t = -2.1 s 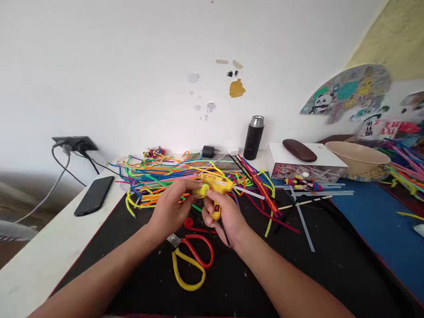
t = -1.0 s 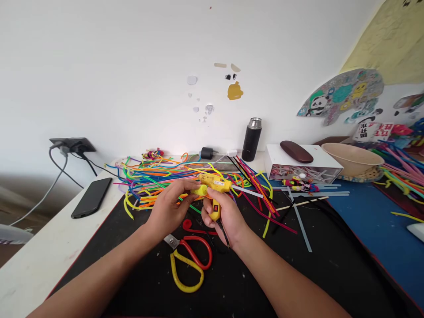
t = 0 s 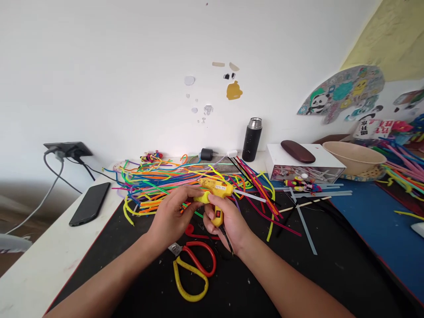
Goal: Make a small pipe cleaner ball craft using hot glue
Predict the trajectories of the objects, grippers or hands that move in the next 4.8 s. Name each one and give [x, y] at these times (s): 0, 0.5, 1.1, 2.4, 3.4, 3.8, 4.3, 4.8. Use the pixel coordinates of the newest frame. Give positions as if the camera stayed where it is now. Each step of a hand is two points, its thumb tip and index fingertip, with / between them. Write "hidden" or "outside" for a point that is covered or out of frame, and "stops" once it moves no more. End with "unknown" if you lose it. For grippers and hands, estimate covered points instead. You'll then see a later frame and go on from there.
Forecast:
left hand: [199, 201]/[203, 199] [199, 201]/[203, 197] [199, 201]/[202, 198] [201, 204]/[201, 199] [200, 206]/[203, 201] [203, 204]/[201, 197] [203, 197]/[203, 192] [204, 211]/[201, 199]
right hand: [209, 194]/[211, 205] [209, 195]/[211, 205] [208, 194]/[209, 206] [208, 198]/[209, 207] [205, 198]/[208, 207] [208, 197]/[210, 201] [209, 192]/[213, 205] [204, 202]/[211, 212]

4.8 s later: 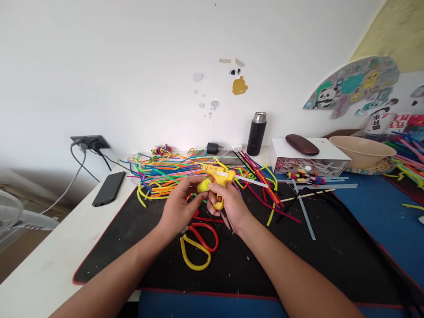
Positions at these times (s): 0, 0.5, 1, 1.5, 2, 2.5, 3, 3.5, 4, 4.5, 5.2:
yellow hot glue gun: [221, 176] [216, 178] [219, 177] [215, 180] [217, 178] [216, 180] [217, 178] [221, 175] [210, 182] stops
yellow pipe cleaner ball: [205, 185] [199, 189] [203, 190] [200, 194] [202, 192] [201, 192] [202, 191] [190, 182] [182, 176] stops
left hand: [207, 192]/[205, 183] [204, 193]/[202, 182] [199, 193]/[204, 184] [202, 194]/[203, 187] [200, 197]/[204, 183] [202, 198]/[204, 185] [198, 192]/[204, 183] [195, 188]/[190, 174] [183, 181]/[183, 173] [185, 182]/[185, 174] [183, 182]/[186, 176]
right hand: [207, 183]/[214, 194] [206, 180]/[212, 197] [205, 181]/[211, 193] [200, 186]/[204, 193] [204, 182]/[211, 196] [203, 184]/[209, 198] [204, 182]/[211, 197] [207, 177]/[211, 191] [199, 187]/[202, 202] [195, 188]/[201, 202] [198, 186]/[205, 202]

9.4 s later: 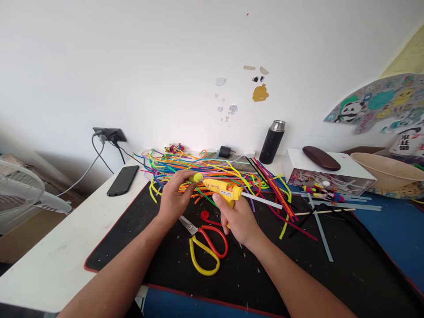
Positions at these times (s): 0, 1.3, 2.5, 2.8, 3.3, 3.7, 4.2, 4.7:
right hand: [211, 194]/[212, 204] [213, 192]/[216, 206] [214, 192]/[218, 206] [215, 191]/[220, 206] [215, 190]/[222, 207] [214, 192]/[218, 207] [211, 194]/[216, 209] [214, 192]/[215, 201]

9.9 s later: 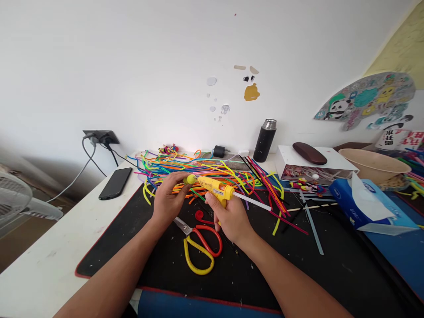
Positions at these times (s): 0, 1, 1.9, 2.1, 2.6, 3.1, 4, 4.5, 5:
yellow hot glue gun: [217, 189] hidden [259, 210] [255, 211] [251, 213] [248, 215] stops
yellow pipe cleaner ball: [191, 179] [180, 171] [184, 175] [184, 175] [186, 175] [186, 175] [192, 178] [201, 186] [203, 191]
red coiled pipe cleaner: [199, 216] [199, 216] [199, 216] [199, 216] [199, 216] [199, 215] [198, 188] [210, 187] [208, 191]
left hand: [189, 183]/[191, 177] [181, 175]/[180, 171] [184, 177]/[184, 172] [184, 177]/[184, 173] [185, 179]/[186, 174] [185, 180]/[186, 173] [191, 182]/[192, 177] [199, 190]/[200, 183] [203, 195]/[206, 188]

